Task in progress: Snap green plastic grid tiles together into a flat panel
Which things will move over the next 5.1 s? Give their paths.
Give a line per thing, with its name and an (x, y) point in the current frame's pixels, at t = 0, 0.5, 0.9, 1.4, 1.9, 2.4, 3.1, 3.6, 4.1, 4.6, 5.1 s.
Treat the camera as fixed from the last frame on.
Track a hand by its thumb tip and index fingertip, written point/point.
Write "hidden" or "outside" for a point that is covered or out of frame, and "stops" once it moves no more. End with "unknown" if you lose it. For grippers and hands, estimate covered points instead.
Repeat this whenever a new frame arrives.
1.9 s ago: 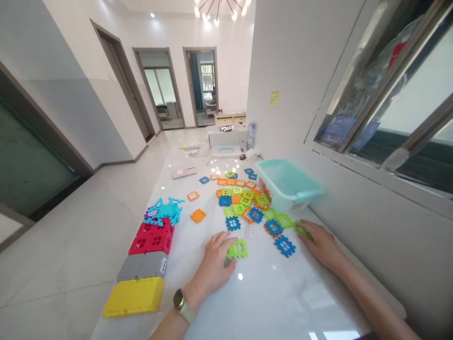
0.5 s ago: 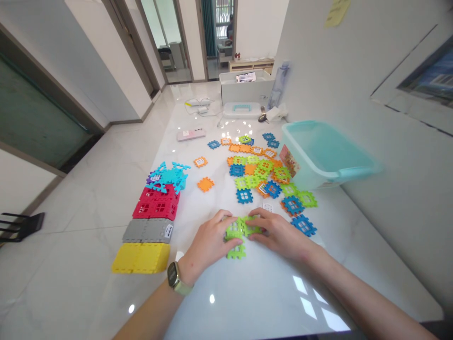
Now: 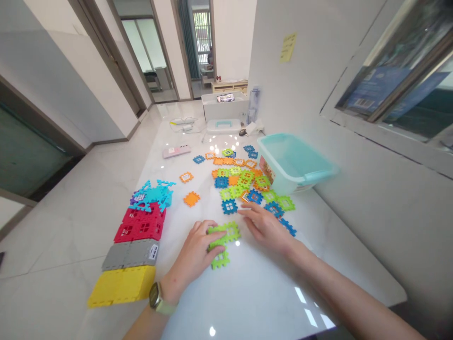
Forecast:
green grid tile panel: (220, 244) (218, 239) (216, 235) (217, 236) (218, 237) stops
green grid tile: (231, 231) (228, 226) (224, 224) stops
green grid tile: (285, 203) (273, 203) (278, 200) (229, 240) (233, 242) stops
left hand: (222, 247)/(228, 234) (219, 243)/(224, 229) (213, 238)/(221, 226) (225, 255)/(223, 224) (224, 262)/(223, 225) (224, 263)/(226, 228) (225, 262)/(227, 231) (222, 244)/(227, 230) (226, 244)/(226, 231) (223, 242)/(226, 232) (220, 250)/(226, 230)
right hand: (248, 219)/(237, 214) (280, 207)/(264, 200) (278, 204)/(269, 192) (235, 245)/(224, 245) (238, 253)/(226, 241) (238, 254)/(222, 243) (231, 256)/(220, 248) stops

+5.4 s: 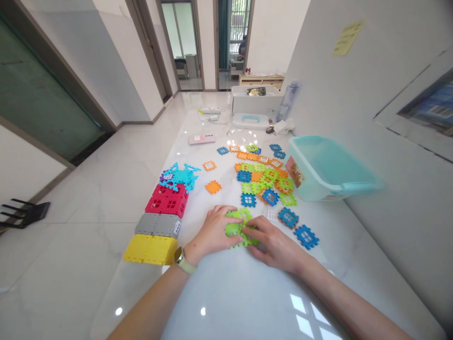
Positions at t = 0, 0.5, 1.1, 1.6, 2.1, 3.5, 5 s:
green grid tile: (287, 199) (287, 199) (287, 199) (288, 200) (291, 205) (251, 237) (254, 241)
left hand: (241, 239)/(246, 223) (243, 232)/(245, 224) (243, 249)/(247, 222) (236, 246)/(245, 220) (248, 253)/(243, 217) (242, 254)/(244, 218) (244, 261)/(248, 222)
right hand: (252, 248)/(240, 238) (251, 244)/(239, 239) (249, 243)/(242, 240) (284, 203)/(282, 202) (286, 206)/(285, 198) (256, 247)/(247, 244) (263, 220)/(257, 203)

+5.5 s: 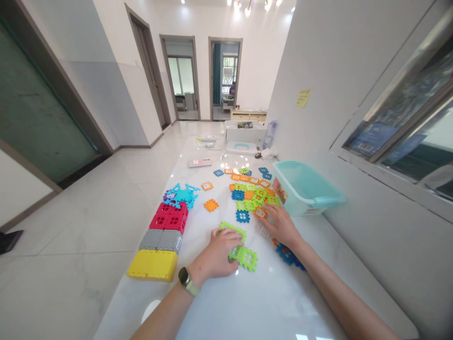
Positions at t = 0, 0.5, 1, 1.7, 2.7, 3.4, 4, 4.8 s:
green grid tile panel: (236, 246) (236, 246) (238, 247) (240, 248) (234, 251) (230, 258) (232, 254) (229, 253)
green grid tile: (258, 201) (255, 210) (248, 237) (249, 240) hidden hidden hidden hidden
green grid tile: hidden hidden (260, 209) (260, 209) (257, 206) (241, 233) (240, 232) (244, 230)
green grid tile: hidden hidden hidden hidden hidden (266, 216) (266, 216) (259, 230)
left hand: (237, 262)/(248, 249) (238, 253)/(239, 237) (238, 250)/(237, 231) (239, 252)/(246, 240) (241, 266)/(240, 234) (236, 269)/(241, 237) (236, 265)/(249, 238) (237, 266)/(236, 225)
right hand: (262, 218)/(261, 208) (256, 215)/(251, 210) (249, 247)/(243, 235) (244, 244)/(243, 242) (259, 202)/(259, 206) (249, 242)/(245, 242) (247, 242)/(242, 243) (259, 225)/(255, 223)

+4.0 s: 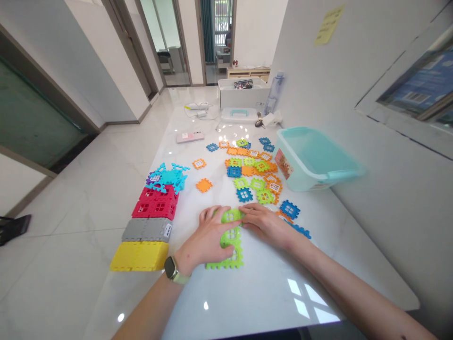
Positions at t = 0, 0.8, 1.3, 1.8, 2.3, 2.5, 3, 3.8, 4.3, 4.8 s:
green grid tile: (265, 196) (257, 213) (242, 232) (242, 237) (242, 233) (242, 230) (241, 229) hidden hidden hidden
green grid tile: (258, 184) (258, 184) (258, 184) (258, 184) (258, 184) (258, 184) (258, 184) (258, 184) (248, 224) (248, 229)
left hand: (231, 249)/(245, 222) (232, 250)/(230, 208) (232, 250)/(231, 208) (231, 249)/(232, 212) (231, 249)/(232, 215) (231, 249)/(232, 216) (232, 247)/(233, 216) (233, 239)/(229, 212) (228, 237)/(230, 212) (229, 236)/(232, 215)
right hand: (243, 226)/(237, 227) (257, 208)/(252, 205) (244, 242)/(236, 230) (248, 249)/(236, 238) (247, 242)/(235, 233) (246, 239)/(235, 233) (248, 239)/(233, 229) (259, 187)/(256, 187) (245, 212)/(241, 217) (246, 240)/(240, 226)

